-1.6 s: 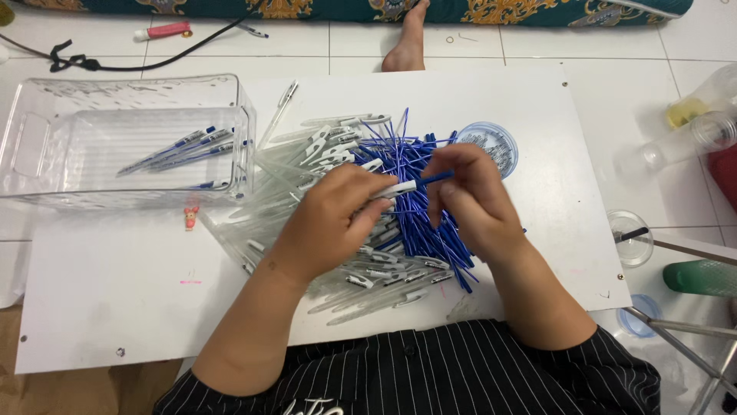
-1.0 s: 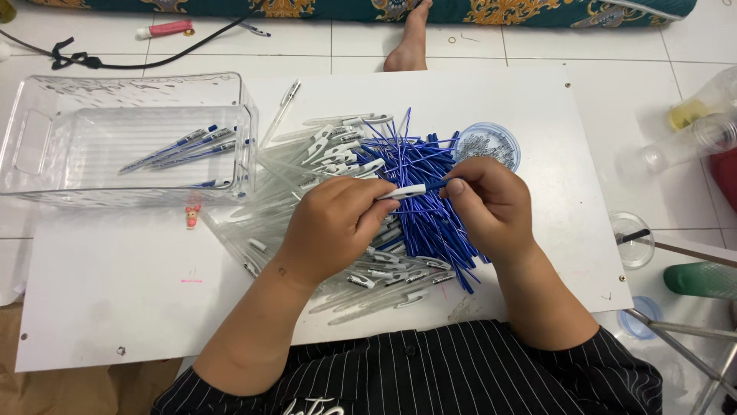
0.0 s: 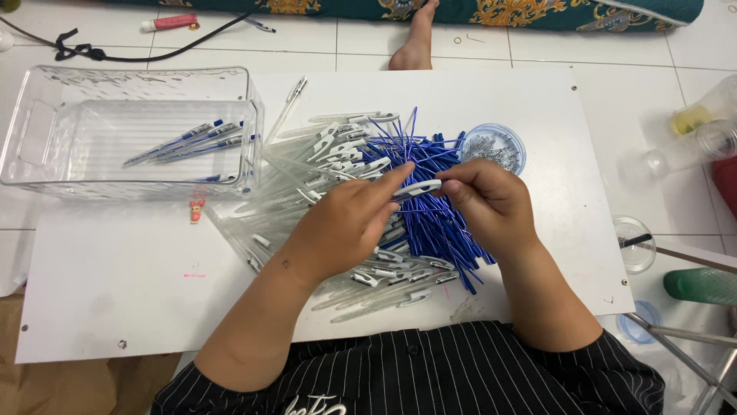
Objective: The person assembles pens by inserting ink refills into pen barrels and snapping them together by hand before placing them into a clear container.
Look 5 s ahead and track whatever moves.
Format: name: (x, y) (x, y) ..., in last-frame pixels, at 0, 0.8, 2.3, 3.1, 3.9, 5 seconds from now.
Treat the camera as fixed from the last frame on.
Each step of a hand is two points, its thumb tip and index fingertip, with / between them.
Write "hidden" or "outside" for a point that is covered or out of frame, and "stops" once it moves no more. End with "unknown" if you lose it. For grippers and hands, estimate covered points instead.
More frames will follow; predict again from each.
clear pen barrel with white clip: hidden hidden hidden (373, 164) (394, 191) (382, 175)
left hand: (387, 209)/(410, 170) (394, 210)/(421, 179) (309, 192)/(328, 183) (356, 171)/(380, 154) (387, 193)/(412, 178) (373, 184)/(393, 164)
right hand: (446, 180)/(438, 179) (453, 169)/(440, 209) (491, 162)/(493, 159) (500, 153)/(503, 143) (441, 188)/(441, 180) (443, 207)/(435, 197)

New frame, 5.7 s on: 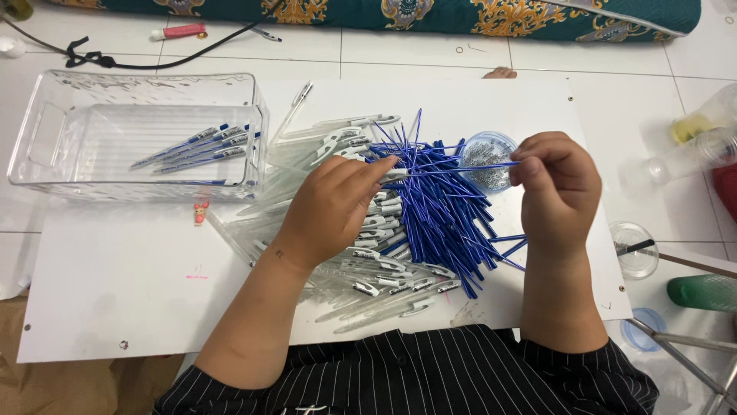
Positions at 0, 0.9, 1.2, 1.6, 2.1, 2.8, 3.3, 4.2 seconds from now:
clear pen barrel with white clip: (386, 174) (386, 175) (386, 171) (389, 177) (368, 154) (394, 185) (376, 164) (400, 186)
left hand: (372, 182)/(395, 158) (370, 188)/(394, 162) (375, 186)/(392, 159) (377, 184)/(396, 167) (360, 167)/(374, 137) (389, 192)/(405, 172) (367, 173)/(378, 154) (396, 195)/(410, 178)
right hand: (529, 158)/(524, 159) (534, 155)/(530, 164) (527, 157)/(526, 165) (512, 157)/(510, 160) (449, 189)/(448, 176) (453, 175)/(443, 174) (475, 186)/(445, 166) (467, 180)/(464, 173)

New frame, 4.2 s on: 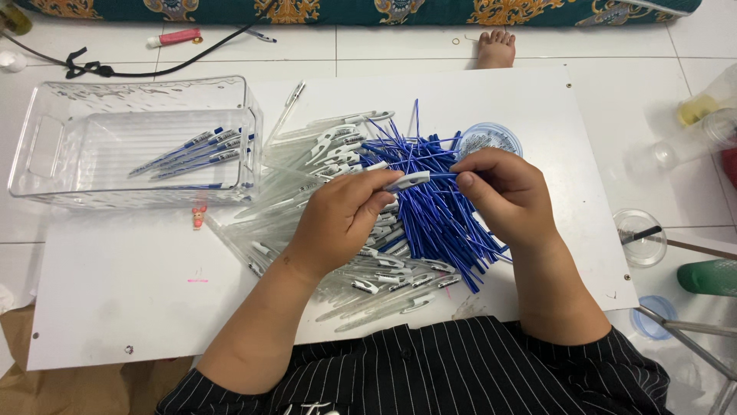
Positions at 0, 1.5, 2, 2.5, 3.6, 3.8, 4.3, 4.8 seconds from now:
clear pen barrel with white clip: (391, 184) (394, 197) (350, 159) (192, 153) hidden hidden hidden hidden
clear pen barrel with white clip: hidden hidden hidden hidden (396, 144) (390, 154) (394, 159) (413, 179)
left hand: (388, 194)/(401, 175) (396, 206)/(399, 181) (337, 171)/(350, 157) (186, 166)/(200, 148) (369, 168)/(376, 152) (366, 171)/(374, 158) (367, 174)/(378, 163) (382, 191)/(393, 180)
right hand: (461, 176)/(457, 169) (445, 175)/(437, 202) (477, 160)/(450, 163) (487, 151)/(486, 159) (481, 162)/(479, 150) (485, 152)/(486, 142) (501, 131)/(503, 130) (487, 156)/(488, 150)

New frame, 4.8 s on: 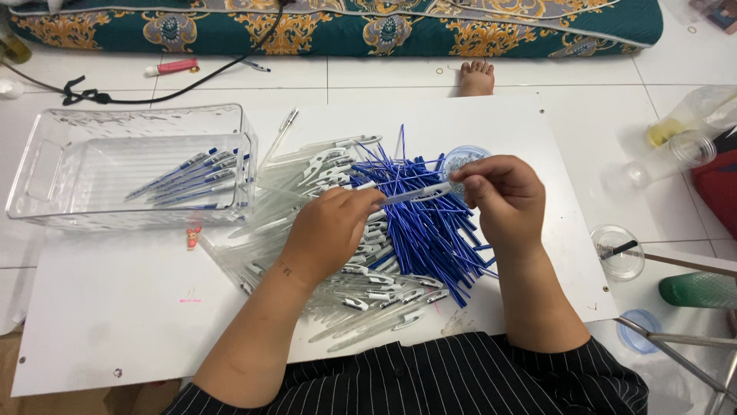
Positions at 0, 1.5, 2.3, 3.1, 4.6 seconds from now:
clear pen barrel with white clip: (401, 197) (374, 177) (386, 181) (322, 142) (371, 174)
left hand: (372, 209)/(381, 198) (344, 188)/(359, 179) (352, 196)/(363, 185) (316, 172)/(318, 162) (352, 188)/(364, 178)
right hand: (468, 175)/(469, 170) (487, 176)/(480, 168) (467, 202)/(479, 139) (379, 231)/(369, 212) (468, 205)/(468, 194)

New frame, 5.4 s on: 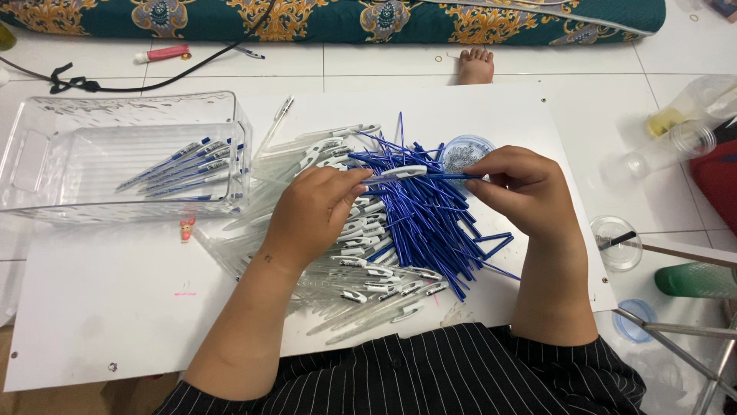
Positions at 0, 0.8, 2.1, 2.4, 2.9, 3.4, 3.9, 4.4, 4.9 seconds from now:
clear pen barrel with white clip: (378, 178) (379, 182) (386, 186) (312, 123) (158, 165) stops
left hand: (359, 184)/(371, 174) (362, 191)/(374, 178) (368, 195)/(379, 182) (283, 148)/(294, 132) (210, 136)/(209, 125) (346, 195)/(345, 184) (349, 196)/(349, 188) (346, 213)/(348, 204) (340, 211)/(348, 202)
right hand: (468, 181)/(468, 165) (447, 176)/(444, 164) (449, 169)/(442, 169) (504, 145)/(490, 136) (526, 132)/(521, 128) (456, 154)/(461, 147) (445, 173)/(444, 165) (441, 173)/(441, 168) (470, 155)/(476, 152)

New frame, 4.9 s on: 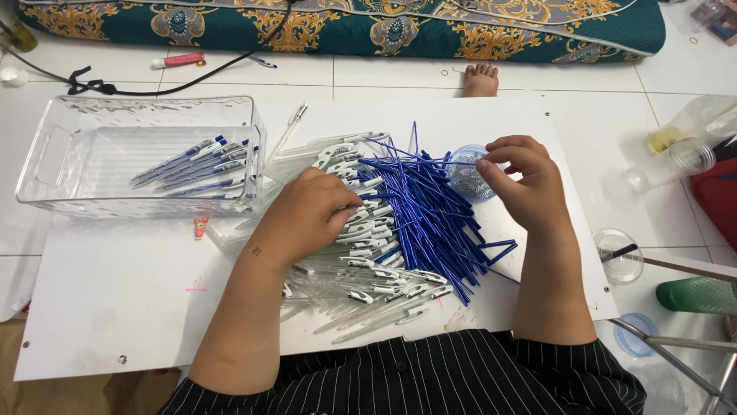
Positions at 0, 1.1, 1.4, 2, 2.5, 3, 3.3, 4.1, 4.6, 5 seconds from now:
clear pen barrel with white clip: hidden hidden hidden (355, 188) (371, 200) (381, 208) (386, 214) (362, 197) (372, 204) (379, 202)
thin blue ink refill: hidden hidden hidden hidden hidden hidden hidden (463, 178) (437, 193) hidden
left hand: (351, 215)/(359, 206) (353, 186)/(368, 175) (359, 187)/(371, 172) (359, 194)/(365, 177) (371, 199)/(386, 190) (388, 212)/(398, 202) (398, 220)/(403, 204) (386, 200)/(383, 180) (393, 207)/(394, 190) (394, 205)/(396, 190)
right hand: (478, 165)/(483, 161) (467, 193)/(468, 178) (468, 191)/(461, 179) (477, 176)/(476, 167) (423, 210)/(425, 197) (420, 209)/(417, 201) (412, 215)/(409, 205) (533, 165)/(487, 168) (495, 186)/(458, 184) (419, 233)/(419, 172)

